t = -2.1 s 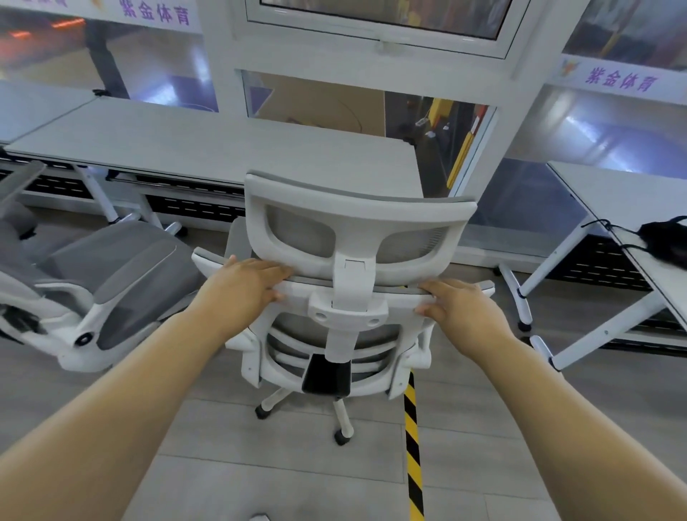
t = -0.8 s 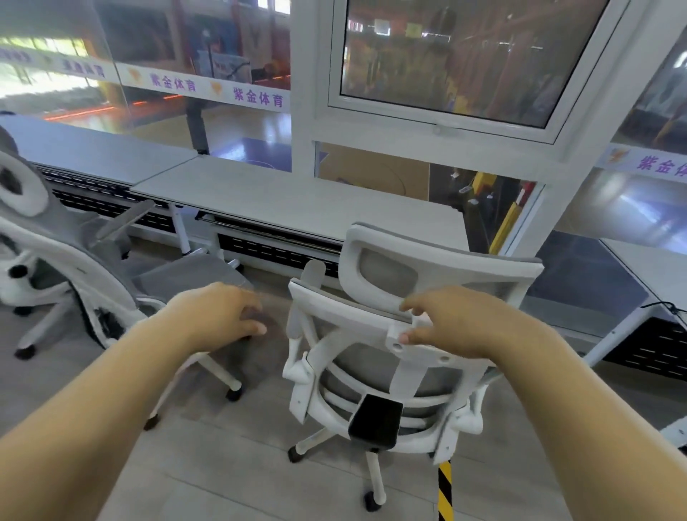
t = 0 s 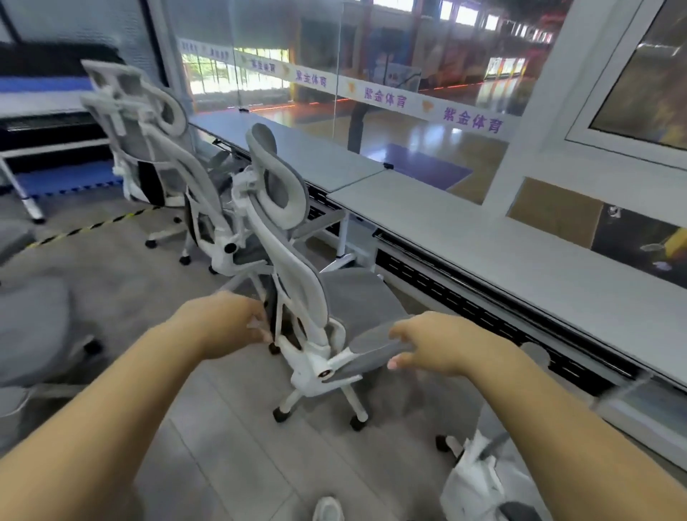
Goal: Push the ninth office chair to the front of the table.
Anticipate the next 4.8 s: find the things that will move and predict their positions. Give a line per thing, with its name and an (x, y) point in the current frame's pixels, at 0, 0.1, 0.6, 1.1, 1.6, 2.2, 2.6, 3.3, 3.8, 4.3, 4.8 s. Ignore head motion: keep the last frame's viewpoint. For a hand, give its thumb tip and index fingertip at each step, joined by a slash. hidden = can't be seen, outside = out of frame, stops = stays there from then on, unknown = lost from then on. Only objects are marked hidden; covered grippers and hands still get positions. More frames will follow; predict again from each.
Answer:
white office chair with grey mesh: (309, 301) (309, 301) (296, 276) (282, 261) (293, 265) (325, 297) (339, 320) (349, 331) (349, 332) (351, 330) (250, 246)
left hand: (273, 332)/(269, 317) (261, 313)/(257, 299) (211, 235)/(205, 231) (220, 189)/(230, 178) (234, 193)/(251, 183) (258, 226)/(272, 217) (270, 243)/(286, 234) (278, 249)/(293, 240) (275, 250)/(290, 240) (273, 246)/(290, 237) (233, 210)/(245, 206)
right hand: (384, 363)/(384, 334) (363, 336)/(366, 316) (257, 232)/(262, 221) (242, 213)/(255, 203) (274, 233)/(279, 221) (337, 275)/(344, 262) (354, 300)/(363, 286) (370, 315)/(377, 298) (365, 311)/(373, 294) (355, 301)/(364, 289) (272, 225)/(301, 216)

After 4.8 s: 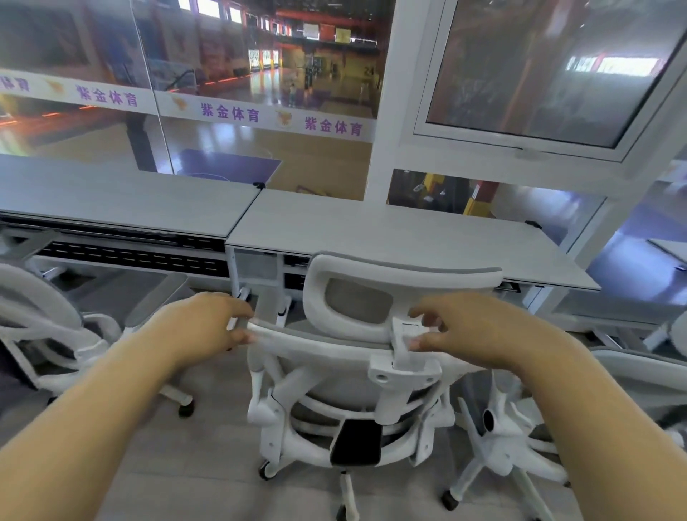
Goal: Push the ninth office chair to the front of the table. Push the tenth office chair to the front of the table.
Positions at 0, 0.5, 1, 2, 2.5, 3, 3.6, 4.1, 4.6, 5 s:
white office chair with grey mesh: (43, 328) (43, 328) (43, 328) outside outside (19, 302) (45, 317) (73, 329) (69, 346) (61, 358)
left hand: (256, 334)/(258, 319) outside/(8, 317) outside outside outside outside outside outside outside outside
right hand: (402, 340)/(399, 309) (136, 323)/(157, 292) outside outside outside outside outside/(1, 264) (4, 289)/(27, 278) outside/(15, 297) outside/(4, 306)

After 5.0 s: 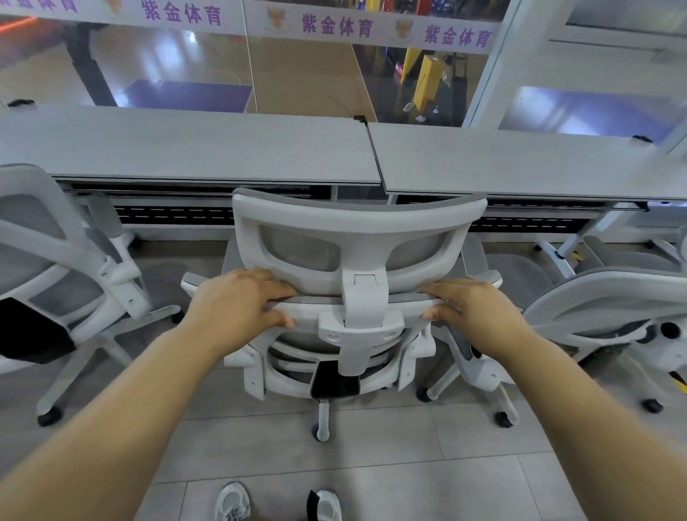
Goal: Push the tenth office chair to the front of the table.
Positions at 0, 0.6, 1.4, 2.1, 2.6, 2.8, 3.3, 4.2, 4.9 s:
white office chair with grey mesh: (346, 328) (342, 331) outside stops
white office chair with grey mesh: (38, 269) (38, 269) (38, 269) outside outside outside outside (35, 306) (27, 331)
left hand: (299, 314)/(304, 285) (282, 311)/(291, 289) outside outside outside outside outside outside outside
right hand: (425, 308)/(419, 285) (425, 308)/(418, 289) (66, 283)/(96, 251) outside outside outside outside outside outside

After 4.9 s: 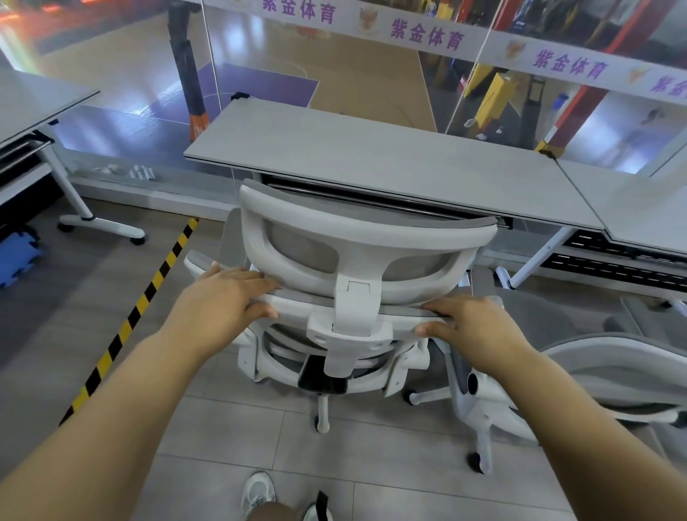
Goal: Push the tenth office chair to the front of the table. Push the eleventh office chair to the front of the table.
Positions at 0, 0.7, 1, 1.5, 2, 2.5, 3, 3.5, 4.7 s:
white office chair with grey mesh: (338, 333) (340, 335) (327, 358) stops
left hand: (277, 302)/(284, 278) (281, 309)/(283, 288) (260, 257)/(260, 228) outside outside unknown
right hand: (415, 322)/(417, 306) (427, 335)/(428, 310) (430, 293)/(427, 270) (94, 129)/(120, 100) outside outside unknown

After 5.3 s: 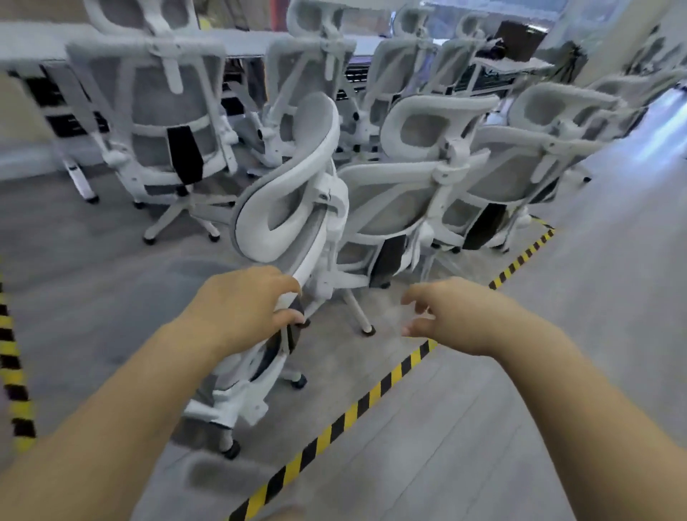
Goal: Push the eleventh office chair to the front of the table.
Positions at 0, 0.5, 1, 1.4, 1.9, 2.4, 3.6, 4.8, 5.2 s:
white office chair with grey mesh: (281, 301) (289, 279) (282, 277) (278, 280) (234, 311) (233, 309) (272, 249) (270, 214) (267, 215)
left hand: (311, 307)/(306, 282) (334, 241)/(319, 229) (320, 237)/(308, 222) (306, 252)/(296, 234) (227, 303)/(205, 287) (226, 297)/(202, 283) (281, 202)/(268, 188) (281, 160)/(268, 149) (277, 160)/(264, 150)
right hand: (395, 325)/(397, 298) (382, 226)/(376, 211) (347, 186)/(324, 170) (336, 196)/(320, 189) (303, 237)/(299, 220) (315, 238)/(313, 223) (350, 177)/(347, 169) (341, 145)/(336, 135) (338, 145)/(332, 134)

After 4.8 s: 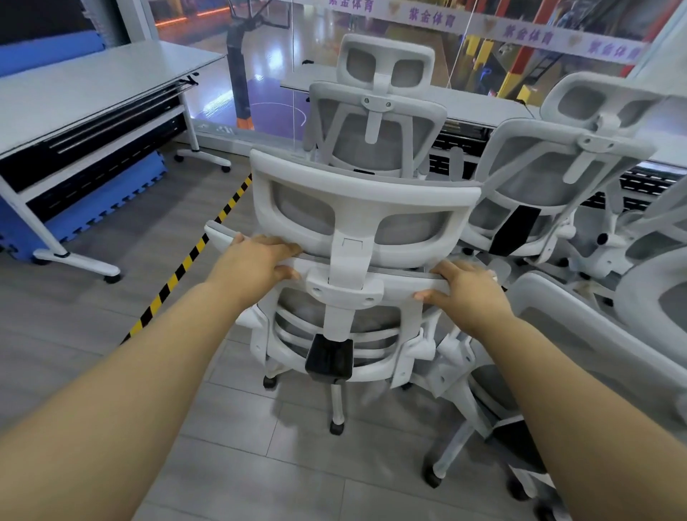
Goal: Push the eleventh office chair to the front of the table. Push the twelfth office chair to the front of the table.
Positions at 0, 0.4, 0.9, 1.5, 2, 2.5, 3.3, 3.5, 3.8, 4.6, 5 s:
white office chair with grey mesh: (596, 360) (596, 360) (596, 360) (596, 360) (584, 399) (598, 381) (633, 384) (630, 383) (631, 378) (633, 369) (632, 376)
left hand: (296, 264)/(302, 243) (291, 262)/(296, 241) (319, 319)/(310, 301) (612, 454)/(583, 418) (640, 372)/(642, 334) (683, 353)/(669, 320) outside outside outside outside outside
right hand: (416, 289)/(431, 268) (408, 286)/(425, 264) (508, 359)/(510, 336) outside outside outside outside outside outside outside outside

